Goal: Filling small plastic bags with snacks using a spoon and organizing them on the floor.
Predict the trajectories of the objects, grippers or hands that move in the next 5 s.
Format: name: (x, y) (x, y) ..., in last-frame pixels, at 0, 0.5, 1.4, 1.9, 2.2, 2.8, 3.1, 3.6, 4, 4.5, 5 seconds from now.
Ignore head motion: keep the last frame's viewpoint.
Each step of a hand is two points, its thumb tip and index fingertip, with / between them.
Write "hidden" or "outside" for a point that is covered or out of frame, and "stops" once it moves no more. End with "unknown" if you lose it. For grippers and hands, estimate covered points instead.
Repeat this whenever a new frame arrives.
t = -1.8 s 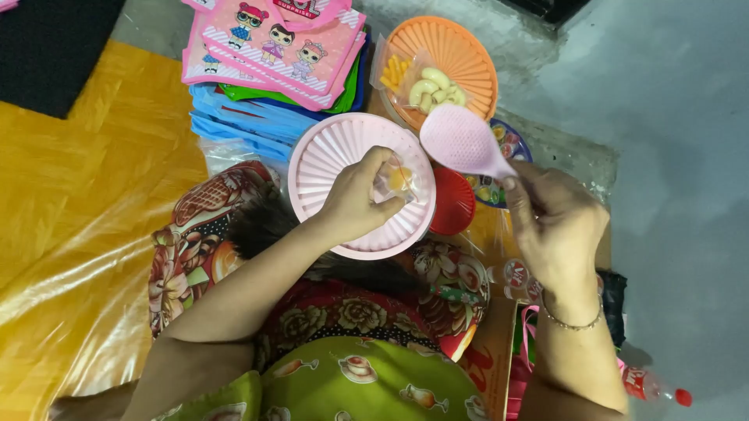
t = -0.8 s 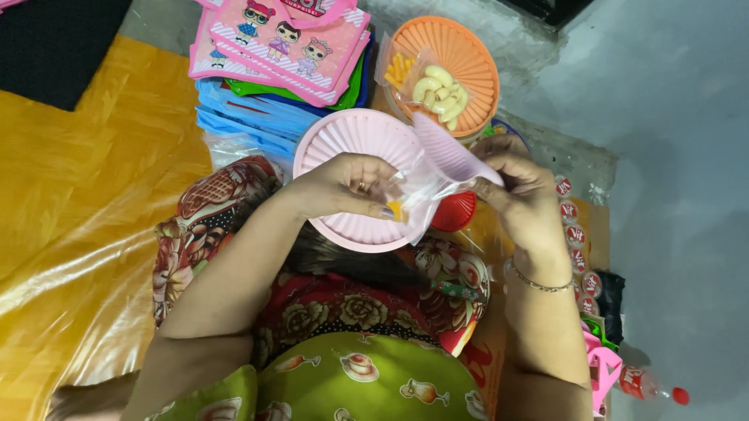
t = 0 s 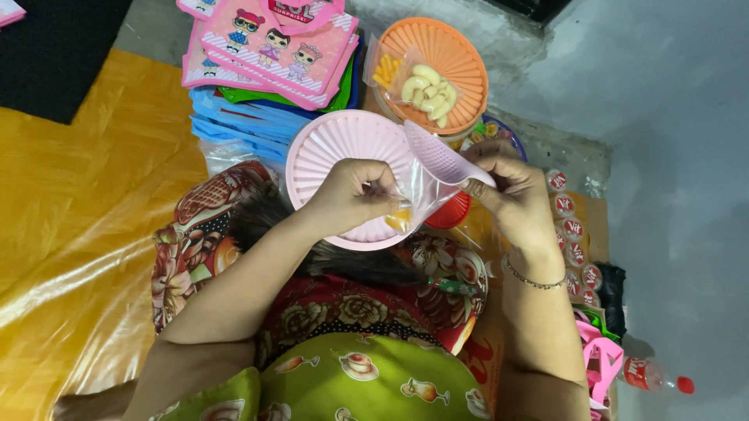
pink plastic rice spoon: (445, 158) (447, 153) (376, 188) (398, 173) (383, 182) (397, 170) (381, 164) (360, 203) (353, 198) (538, 140) (510, 180)
small clear plastic bag with jelly: (417, 196) (407, 191) (403, 163) (407, 211) (407, 213) (406, 205) (406, 206) (391, 184) (389, 179) (378, 180) (369, 171)
left hand: (402, 204)/(399, 194) (398, 215)/(405, 187) (410, 208)/(386, 139) (405, 219)/(393, 191) (441, 232)/(418, 165) (413, 217)/(401, 180) (415, 219)/(403, 194) (407, 196)/(395, 173) (396, 187)/(390, 167) (398, 200)/(382, 163) (387, 187)/(370, 155)
right hand: (458, 181)/(468, 179) (460, 177)/(470, 173) (408, 195)/(415, 193) (427, 196)/(424, 184) (418, 193)/(417, 181) (425, 189)/(426, 181) (413, 182)/(415, 172) (400, 206)/(397, 188) (403, 205)/(393, 191) (531, 165)/(537, 166) (528, 198)/(525, 192)

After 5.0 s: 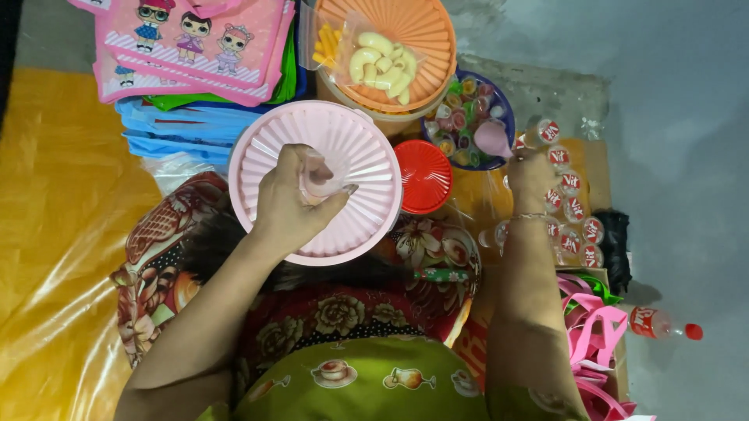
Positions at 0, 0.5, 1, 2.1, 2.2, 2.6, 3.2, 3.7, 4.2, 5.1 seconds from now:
pink plastic rice spoon: (495, 141) (482, 148) (493, 138) (423, 179) (414, 173) (393, 159) (357, 141) (353, 135) (372, 144) (364, 165)
small clear plastic bag with jelly: (321, 180) (311, 183) (308, 180) (369, 187) (365, 185) (360, 171) (342, 161) (352, 184) (346, 190) (351, 170)
green jelly cup: hidden hidden (488, 122) (397, 165) (383, 161) (356, 156) (352, 177) (349, 192) (351, 193) (339, 186)
left hand: (345, 195)/(318, 162) (342, 185)/(312, 158) (339, 179)/(308, 158) (372, 207)/(355, 174) (370, 205)/(351, 172) (364, 193)/(339, 160) (364, 179)/(327, 146) (333, 212)/(342, 170) (356, 226)/(362, 195) (355, 190)/(349, 169)
right hand: (517, 159)/(513, 152) (500, 162)/(501, 158) (507, 162)/(509, 158) (476, 184)/(466, 166) (470, 178)/(457, 162) (448, 174)/(434, 166) (366, 175)/(381, 136) (365, 163)/(361, 161) (371, 164)/(378, 122) (367, 202)/(370, 179)

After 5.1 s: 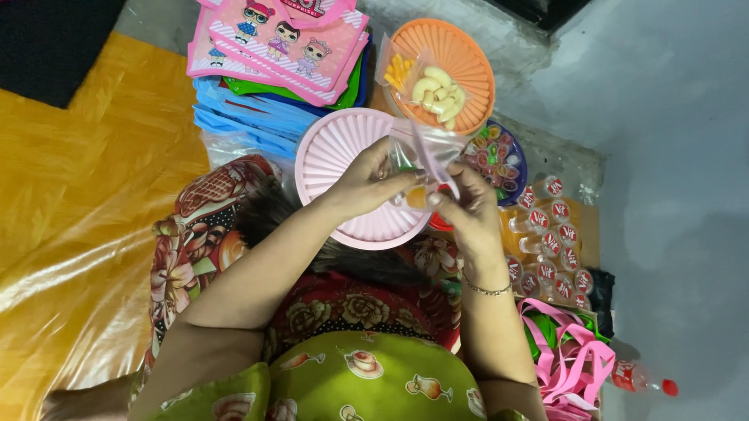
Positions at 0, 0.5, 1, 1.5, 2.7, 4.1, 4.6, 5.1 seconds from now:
pink plastic rice spoon: (431, 158) (413, 175) (416, 166) (493, 148) (414, 129) (404, 150) (385, 177) (404, 167)
small clear plastic bag with jelly: (418, 161) (418, 168) (425, 169) (430, 184) (408, 195) (407, 200) (393, 209) (405, 196)
green jelly cup: (404, 173) (391, 175) (403, 207) (404, 189) hidden hidden hidden (396, 191)
left hand: (417, 179)/(413, 161) (426, 191)/(425, 171) (417, 188)/(417, 173) (424, 205)/(428, 182) (417, 226)/(411, 158) (407, 183)/(396, 190) (410, 190)/(413, 170) (424, 219)/(424, 167)
right hand: (428, 189)/(431, 172) (408, 208)/(417, 185) (417, 200)/(425, 185) (457, 178)/(462, 183) (400, 170)/(411, 176) (428, 185)/(421, 180) (403, 203)/(410, 201) (400, 191)/(411, 196)

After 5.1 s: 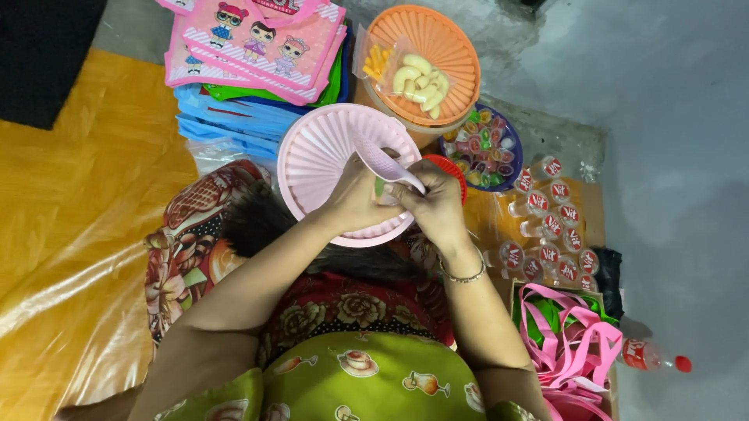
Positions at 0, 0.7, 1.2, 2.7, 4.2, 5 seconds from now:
pink plastic rice spoon: (385, 161) (524, 168) (491, 176) (484, 175) (486, 165) (480, 169)
small clear plastic bag with jelly: (389, 191) (389, 187) (373, 175) (376, 178) stops
green jelly cup: (379, 186) (372, 185) (360, 179) (363, 185) (367, 190) (366, 190)
left hand: (410, 212)/(406, 159) (403, 204)/(386, 168) (393, 186)/(366, 153) (397, 191)/(368, 164) (399, 199)/(375, 168) (398, 199)/(375, 170)
right hand: (382, 186)/(395, 190) (547, 190)/(544, 186) (512, 189)/(508, 182) (501, 189)/(501, 186) (511, 176)/(515, 173) (497, 184)/(495, 182)

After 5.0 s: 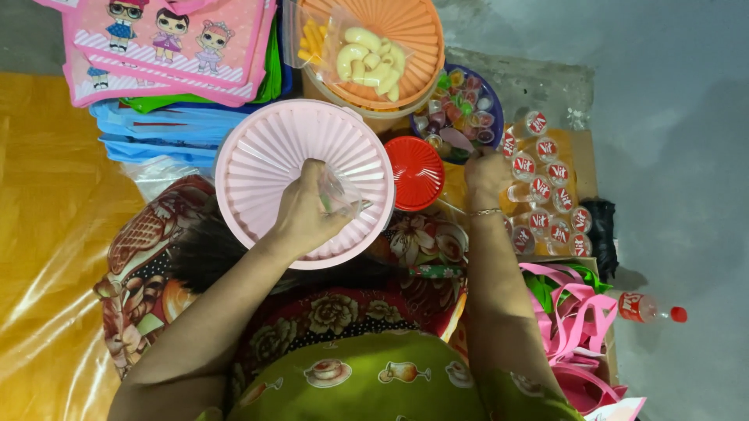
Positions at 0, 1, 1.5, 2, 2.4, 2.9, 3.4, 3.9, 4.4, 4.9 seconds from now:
pink plastic rice spoon: (458, 140) (455, 128) (460, 140) (469, 143) (463, 150) (463, 142) (480, 134) (438, 176) (392, 189) (398, 193)
small clear plastic bag with jelly: (336, 193) (338, 194) (340, 194) (341, 193) (343, 194) (344, 194) (347, 196) (349, 194) (354, 198) (357, 201)
dark purple jelly cup: hidden hidden (449, 131) (466, 134) (458, 143) (459, 133) (474, 124) (422, 172) (367, 193) (376, 192)
left hand: (362, 207)/(332, 176) (364, 207)/(334, 180) (364, 208)/(334, 180) (366, 210)/(334, 178) (369, 210)/(334, 175) (371, 211)/(334, 175) (369, 218)/(332, 177) (353, 216)/(332, 184) (358, 222)/(338, 184) (360, 226)/(341, 191)
right hand: (478, 155)/(476, 152) (464, 141)/(465, 137) (468, 154)/(472, 151) (479, 167)/(481, 165) (475, 174)/(478, 170) (474, 170)/(475, 168) (495, 165)/(500, 159) (490, 195)/(486, 180) (438, 199)/(432, 185) (440, 204)/(433, 191)

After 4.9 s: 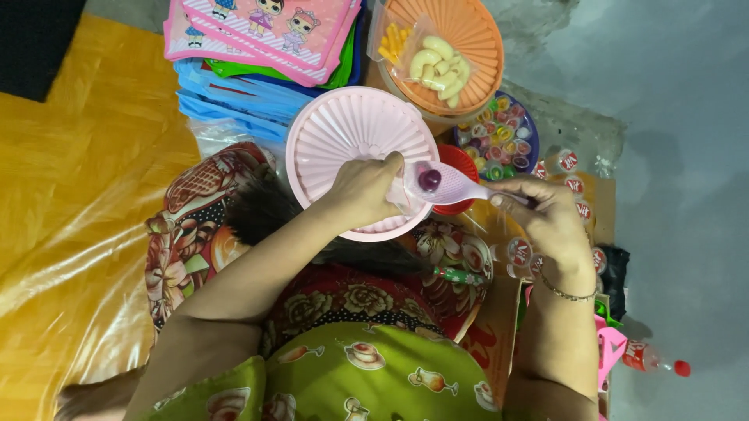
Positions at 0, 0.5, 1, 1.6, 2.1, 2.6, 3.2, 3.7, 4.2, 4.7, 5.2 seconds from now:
pink plastic rice spoon: (451, 185) (438, 192) (440, 158) (435, 157) (465, 132) (506, 118) (404, 146) (411, 143) (403, 142) (394, 151) (392, 154)
small clear plastic bag with jelly: (407, 187) (413, 199) (393, 182) (401, 192) (414, 191) (408, 179) (395, 200) (395, 194) stops
green jelly cup: hidden hidden (367, 195) (376, 201) (391, 208) (379, 194) (369, 199) (370, 180) stops
dark purple jelly cup: (429, 180) (413, 192) (383, 187) (399, 195) (415, 198) (406, 190) (395, 207) (396, 198) (392, 203) (386, 193) (383, 194)
left hand: (405, 211)/(394, 176) (415, 224)/(407, 176) (384, 192)/(390, 156) (401, 199)/(400, 169) (411, 197)/(409, 162) (403, 184)/(397, 178) (395, 196)/(398, 185) (387, 194)/(392, 176) (387, 196)/(397, 178) (381, 194)/(386, 174) (385, 206)/(383, 169)
right hand: (489, 201)/(484, 188) (476, 202)/(468, 195) (476, 190)/(478, 178) (430, 192)/(432, 179) (434, 177)/(433, 186) (459, 163)/(474, 157) (421, 188)/(432, 188) (425, 176)/(446, 180) (414, 174)/(432, 159) (419, 179)/(420, 185) (415, 184)/(425, 184)

